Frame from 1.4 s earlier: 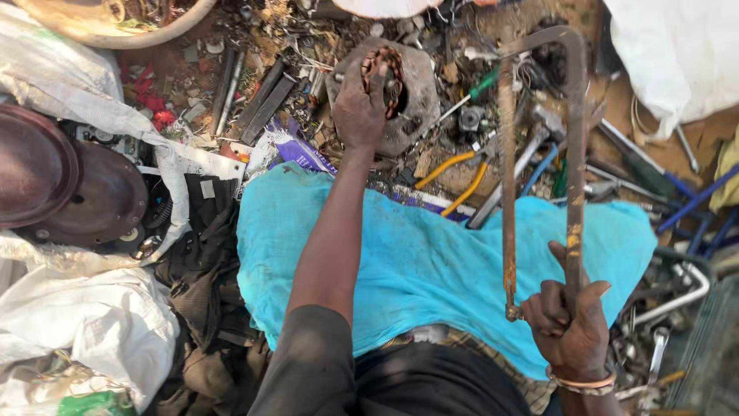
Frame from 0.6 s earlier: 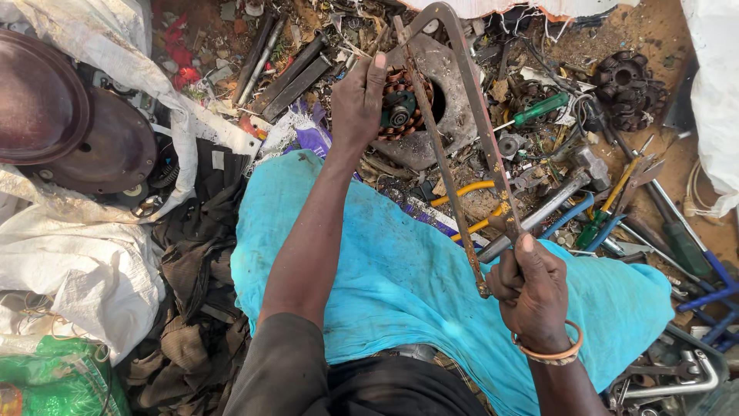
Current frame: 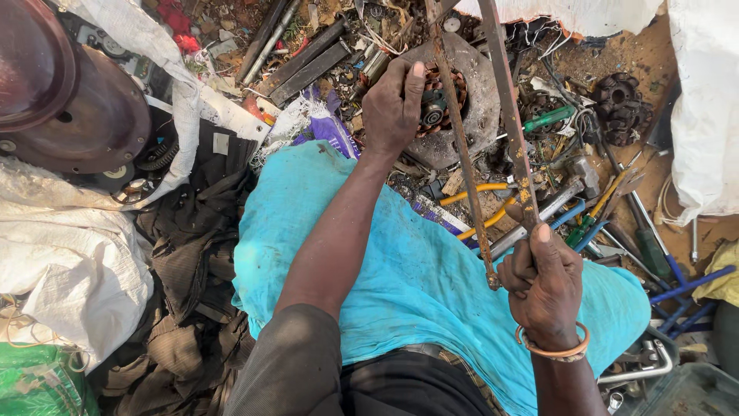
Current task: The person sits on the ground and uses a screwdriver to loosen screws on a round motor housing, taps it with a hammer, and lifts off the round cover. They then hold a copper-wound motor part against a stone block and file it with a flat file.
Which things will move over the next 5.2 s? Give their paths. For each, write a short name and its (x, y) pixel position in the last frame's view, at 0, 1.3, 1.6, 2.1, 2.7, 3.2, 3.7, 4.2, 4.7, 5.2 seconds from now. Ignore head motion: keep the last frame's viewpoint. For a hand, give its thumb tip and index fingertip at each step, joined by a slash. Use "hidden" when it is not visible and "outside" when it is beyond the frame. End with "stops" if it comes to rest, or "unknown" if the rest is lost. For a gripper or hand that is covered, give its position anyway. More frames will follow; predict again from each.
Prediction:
rusty hacksaw: (510, 110) (557, 284) (557, 270) (603, 252) (594, 200) (554, 172) (517, 135) (520, 135) (480, 25) (475, 13)
left hand: (418, 66)/(417, 73) (415, 66)/(409, 79) (413, 69)/(410, 77) (414, 72)/(408, 84) (411, 70)/(415, 71) (417, 67)/(418, 71) (421, 69)/(421, 72) (429, 74)/(424, 78) (439, 77)/(428, 82) (437, 64)/(431, 73)
right hand: (548, 230)/(511, 213) (600, 355)/(613, 334) (594, 301)/(593, 285) (584, 240)/(664, 269) (538, 272)/(519, 269) (567, 284)/(529, 271) (543, 225)/(507, 224) (541, 227)/(512, 221) (491, 59)/(476, 92) (480, 20)/(456, 40)

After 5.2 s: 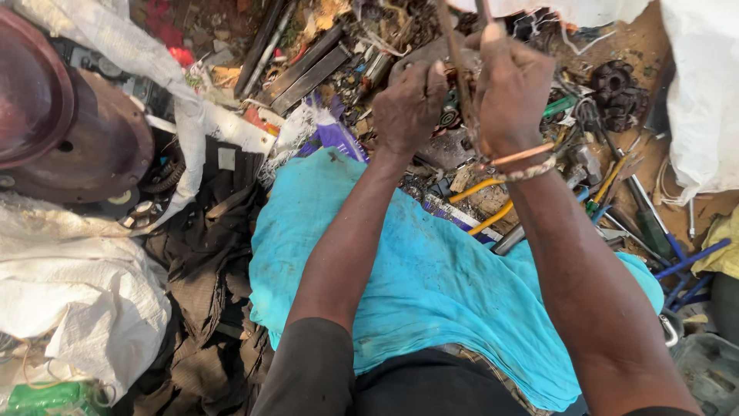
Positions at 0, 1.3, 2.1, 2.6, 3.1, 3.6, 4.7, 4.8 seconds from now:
rusty hacksaw: (482, 12) outside (548, 153) (535, 152) (538, 110) (519, 81) (570, 23) (616, 82)
copper-wound motor stator: (448, 98) (439, 104) (433, 103) (441, 104) (444, 104) (451, 104) (449, 97) (443, 98)
left hand: (443, 64)/(433, 72) (415, 79)/(414, 84) (421, 70)/(418, 55) (441, 73)/(430, 59) (445, 79)/(433, 70) (450, 70)/(438, 60) (437, 71)/(428, 58) (426, 70)/(419, 54)
right hand: (487, 18)/(462, 39) outside/(603, 0) (575, 240)/(538, 231) (562, 240)/(525, 230) (556, 159)/(517, 166) (538, 136)/(507, 140) (581, 73)/(539, 83) (622, 137)/(567, 148)

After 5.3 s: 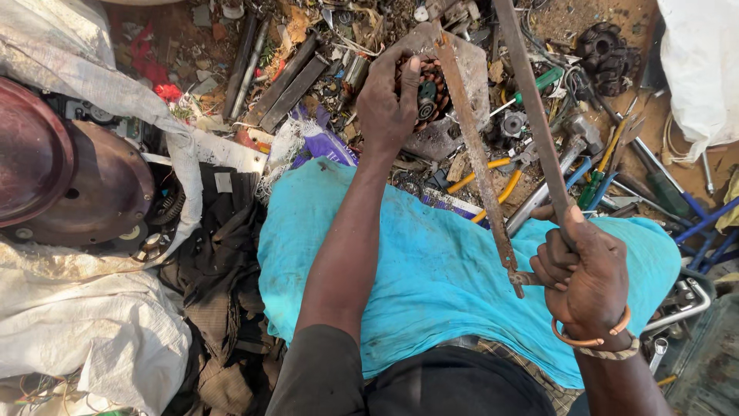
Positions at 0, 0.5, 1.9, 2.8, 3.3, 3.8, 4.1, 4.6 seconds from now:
rusty hacksaw: (538, 125) (525, 124) outside (529, 121) outside (545, 126) (529, 133) (510, 64)
left hand: (414, 61)/(404, 49) (418, 62)/(411, 53) (419, 65)/(408, 55) (422, 64)/(421, 46) (411, 61)/(409, 62) (422, 59)/(416, 45) (420, 62)/(419, 49) (425, 66)/(421, 59)
right hand: (578, 211)/(539, 213) (570, 212)/(533, 214) (507, 46)/(478, 50) (584, 217)/(542, 214) (479, 22)/(451, 40) (590, 223)/(547, 217) (576, 226)/(535, 221) (536, 120)/(505, 127)

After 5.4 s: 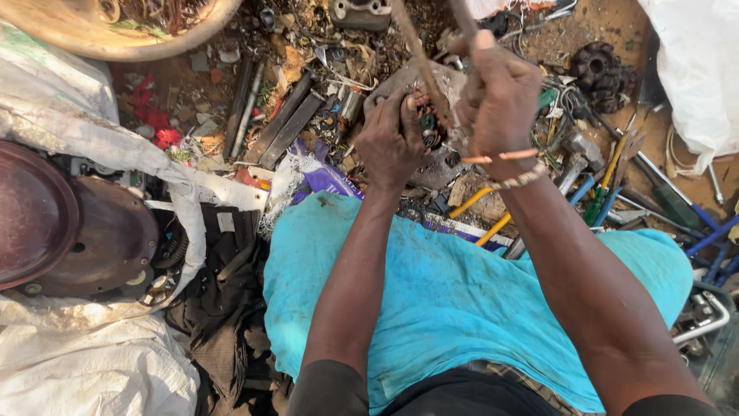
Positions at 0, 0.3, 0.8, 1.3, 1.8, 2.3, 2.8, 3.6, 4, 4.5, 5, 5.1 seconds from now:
rusty hacksaw: (464, 17) (548, 115) (514, 140) (478, 94) (550, 143) (537, 156) (433, 63) (512, 147) (502, 152) (508, 140) (561, 103) (556, 126)
left hand: (413, 98)/(409, 91) (405, 99)/(403, 91) (405, 94)/(401, 86) (412, 97)/(407, 87) (420, 98)/(409, 67) (419, 98)/(410, 78) (414, 101)/(402, 97) (411, 98)/(397, 90) (413, 99)/(398, 90) (422, 105)/(408, 95) (405, 99)/(388, 80) (416, 102)/(408, 79)
right hand: (488, 45)/(464, 66) (591, 208)/(548, 203) (566, 228)/(533, 231) (510, 149)/(482, 159) (599, 235)/(557, 228) (590, 246)/(550, 241) (481, 29)/(471, 67) (561, 243)/(527, 236) (554, 247)/(527, 254) (548, 213)/(516, 214) (584, 189)/(542, 183) (603, 229)/(559, 220)

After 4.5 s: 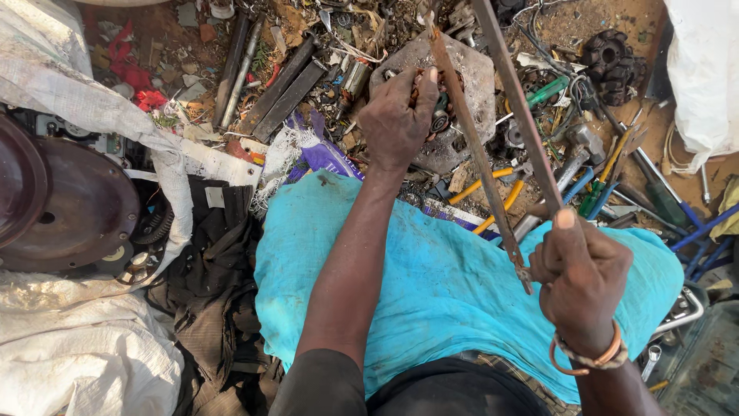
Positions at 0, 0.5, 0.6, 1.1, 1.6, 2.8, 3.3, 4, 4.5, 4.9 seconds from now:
rusty hacksaw: (527, 125) (587, 88) (578, 113) (544, 146) (545, 143) (596, 136) (548, 148) (505, 15) (484, 8) (649, 58)
left hand: (432, 82)/(416, 72) (416, 75)/(398, 52) (427, 79)/(420, 52) (432, 71)/(430, 53) (435, 72)/(436, 52) (424, 74)/(421, 51) (430, 72)/(431, 55) (424, 72)/(416, 75) (422, 73)/(416, 78) (396, 74)/(396, 67)
right hand: (564, 204)/(527, 204) (602, 181)/(556, 172) (617, 222)/(569, 211) (594, 248)/(551, 238) (596, 244)/(555, 236) (637, 227)/(580, 224) (598, 243)/(550, 240) (528, 52)/(493, 73) (498, 24)/(467, 49) (644, 126)/(586, 128)

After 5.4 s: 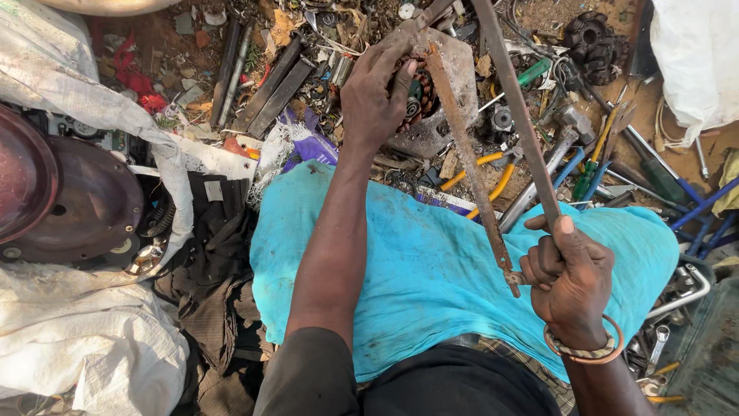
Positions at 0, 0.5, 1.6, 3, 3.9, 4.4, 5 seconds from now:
rusty hacksaw: (522, 127) (521, 111) (600, 21) (532, 101) (526, 99) outside (539, 98)
left hand: (413, 64)/(404, 44) (405, 55)/(397, 61) (392, 59)/(386, 53) (410, 61)/(401, 45) (407, 62)/(402, 49) (418, 66)/(413, 53) (403, 66)/(395, 52)
right hand: (571, 222)/(534, 224) (568, 201)/(536, 211) (605, 82)/(554, 97) (592, 188)/(553, 197) (594, 184)/(556, 198) (487, 24)/(462, 43) (599, 193)/(559, 204)

